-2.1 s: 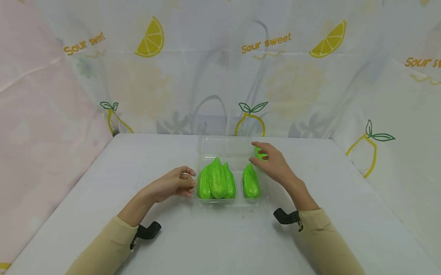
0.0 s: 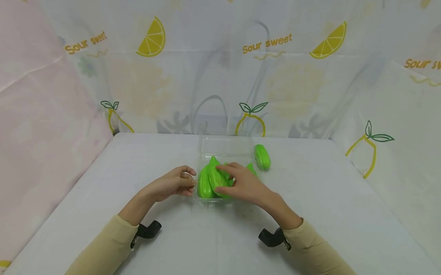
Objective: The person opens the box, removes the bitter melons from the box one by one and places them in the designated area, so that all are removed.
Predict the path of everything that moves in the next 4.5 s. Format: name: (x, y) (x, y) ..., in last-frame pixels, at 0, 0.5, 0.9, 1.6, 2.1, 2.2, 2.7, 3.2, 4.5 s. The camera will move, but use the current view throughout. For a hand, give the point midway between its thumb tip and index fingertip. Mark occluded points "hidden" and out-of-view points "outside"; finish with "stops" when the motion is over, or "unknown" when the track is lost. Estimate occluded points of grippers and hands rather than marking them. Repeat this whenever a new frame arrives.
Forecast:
green bitter melon: (218, 177) (217, 176) (217, 175) (219, 175) (219, 174) (219, 174) (220, 171) (224, 167) (244, 153)
right hand: (212, 179) (209, 181) (211, 179) (213, 179) (214, 179) (215, 179) (216, 177) (220, 173) (241, 158)

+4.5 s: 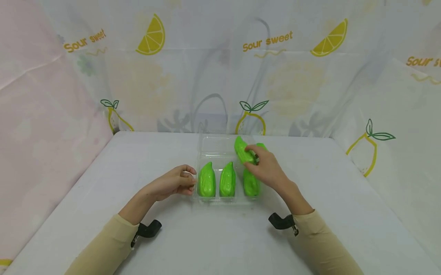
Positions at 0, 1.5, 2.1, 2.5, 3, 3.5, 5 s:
green bitter melon: (244, 152) (269, 143) (274, 147) (275, 150) stops
right hand: (241, 157) (268, 147) (274, 151) (274, 153) (274, 154) (274, 155) (277, 151)

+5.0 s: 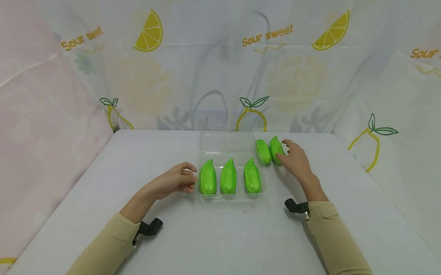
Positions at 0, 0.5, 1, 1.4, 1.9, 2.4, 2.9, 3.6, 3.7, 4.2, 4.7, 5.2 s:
green bitter melon: (252, 177) (252, 177) (252, 177) (252, 177) (252, 177) (252, 177) (251, 179) (246, 180) (244, 179) (242, 179) (241, 178) (241, 174)
right hand: (277, 148) (276, 144) (267, 145) (260, 151) (253, 156) (246, 162) (243, 169) (239, 175) (238, 177) (236, 180) (235, 181) (237, 177)

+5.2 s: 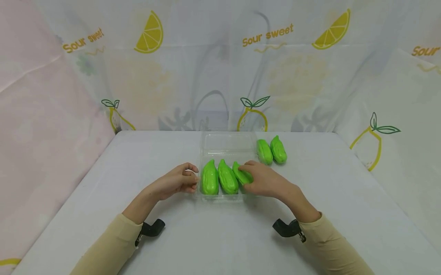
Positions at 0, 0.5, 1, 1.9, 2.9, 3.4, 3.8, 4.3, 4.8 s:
green bitter melon: (243, 174) (244, 171) (246, 167) (253, 158) (264, 147) (271, 144) (278, 140) (287, 141) (292, 144)
right hand: (239, 177) (240, 174) (243, 169) (250, 161) (261, 149) (267, 146) (277, 143) (285, 143) (290, 145)

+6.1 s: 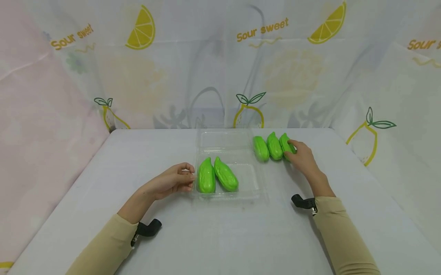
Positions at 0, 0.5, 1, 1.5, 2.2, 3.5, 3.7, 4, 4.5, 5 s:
right hand: (285, 146) (285, 146) (284, 142) (276, 141) (261, 146) (233, 165) (229, 167) (225, 169) (221, 172) (218, 176)

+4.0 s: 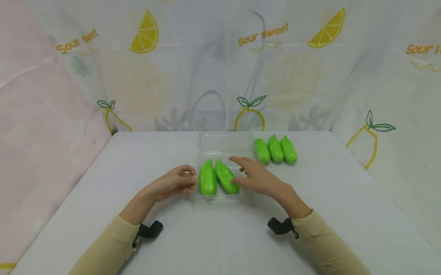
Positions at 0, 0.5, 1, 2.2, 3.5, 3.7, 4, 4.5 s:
green bitter melon: (227, 177) (227, 177) (226, 177) (227, 174) (236, 162) (238, 160) (242, 157) (247, 153)
right hand: (226, 171) (222, 174) (219, 178) (225, 177) (234, 166) (236, 163) (239, 160) (245, 156)

